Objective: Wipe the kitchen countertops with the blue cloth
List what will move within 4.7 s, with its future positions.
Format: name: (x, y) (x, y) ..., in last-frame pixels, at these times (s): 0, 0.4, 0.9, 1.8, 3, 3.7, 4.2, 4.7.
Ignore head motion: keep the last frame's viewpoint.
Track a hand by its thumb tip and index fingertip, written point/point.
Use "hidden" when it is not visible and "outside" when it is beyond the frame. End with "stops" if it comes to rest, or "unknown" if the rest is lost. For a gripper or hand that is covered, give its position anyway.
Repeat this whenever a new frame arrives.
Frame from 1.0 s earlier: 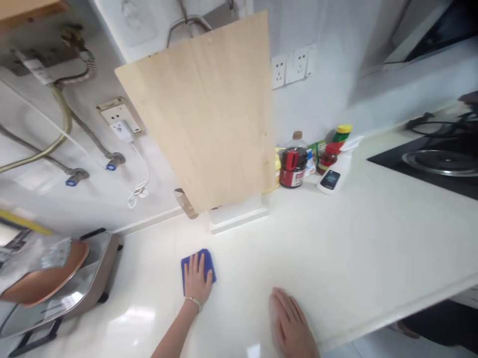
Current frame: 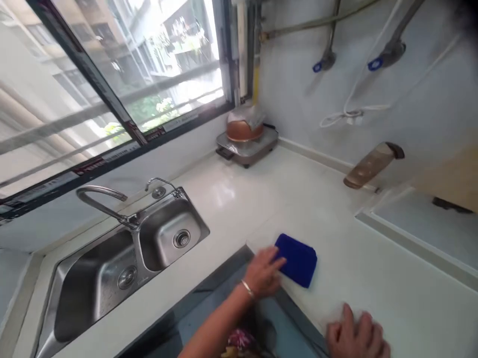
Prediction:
blue cloth: (295, 260) (295, 260) (296, 249) (335, 295) (261, 221) (246, 219) (216, 245) (222, 240)
left hand: (279, 282)/(284, 262) (198, 279)/(197, 259) (202, 280)/(197, 260) (204, 283)/(199, 261) (196, 282)/(195, 262) (190, 278)/(189, 259) (210, 255)/(210, 238) (227, 246)/(231, 230)
right hand: (335, 324)/(349, 306) (344, 327)/(352, 306) (283, 252)/(280, 235) (315, 298)/(312, 275) (254, 224)/(250, 211) (234, 222)/(238, 210) (239, 249)/(234, 237) (324, 300)/(328, 279)

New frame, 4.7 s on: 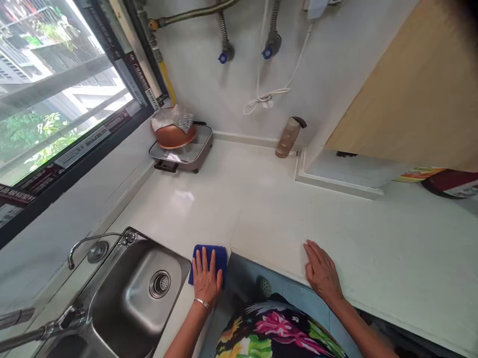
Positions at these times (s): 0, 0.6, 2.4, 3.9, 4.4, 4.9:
blue cloth: (208, 266) (229, 224) (257, 159) (276, 181) (280, 164) (285, 187)
left hand: (217, 270)/(214, 251) (236, 228)/(234, 212) (267, 162)/(263, 152) (285, 182)/(283, 171) (291, 166)/(293, 158) (296, 190)/(294, 176)
right hand: (311, 265)/(306, 246) (311, 261)/(309, 240) (313, 255)/(306, 236) (385, 273)/(404, 265) (389, 271)/(408, 260) (393, 271)/(411, 262)

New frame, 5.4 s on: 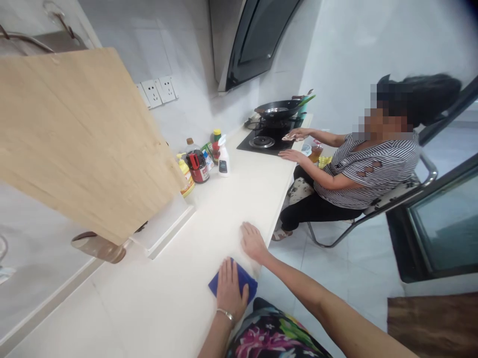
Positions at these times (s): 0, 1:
blue cloth: (233, 283) (162, 316)
left hand: (242, 285)/(233, 262) (170, 310)/(156, 295)

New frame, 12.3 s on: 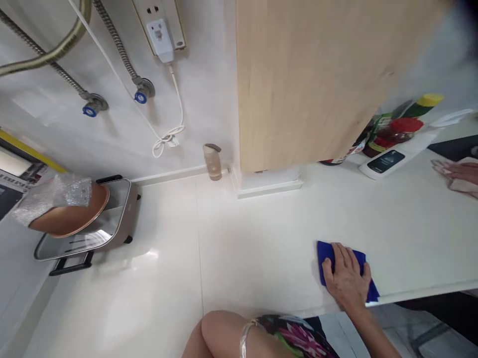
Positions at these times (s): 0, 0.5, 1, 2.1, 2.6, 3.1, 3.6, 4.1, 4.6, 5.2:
blue cloth: (346, 271) (346, 266) (342, 256) (318, 254) (312, 232) (317, 234) (317, 237) (298, 271) (318, 257) (257, 251)
right hand: (330, 262)/(335, 244) (329, 256)/(334, 241) (328, 248)/(333, 233) (305, 249)/(305, 231) (300, 227)/(301, 213) (303, 231)/(303, 214) (301, 236)/(297, 217) (296, 289)/(278, 276) (318, 271)/(299, 258) (248, 263)/(240, 244)

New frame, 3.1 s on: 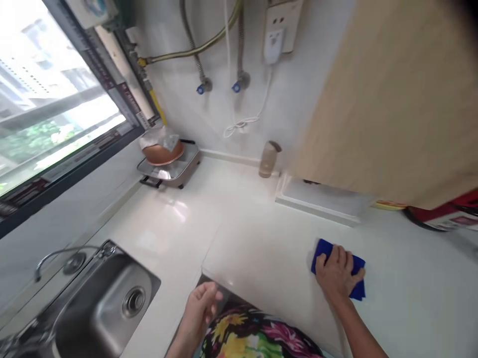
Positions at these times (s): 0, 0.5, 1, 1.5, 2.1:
blue cloth: (338, 268) (337, 270) (294, 279) (324, 285) (267, 244)
left hand: (216, 285)/(217, 290) outside (208, 334)/(211, 330) (205, 323)/(207, 331) (217, 295)/(216, 303)
right hand: (324, 257)/(335, 243) (318, 260)/(325, 242) (284, 291)/(273, 270) (316, 296)/(303, 273) (254, 248)/(255, 231)

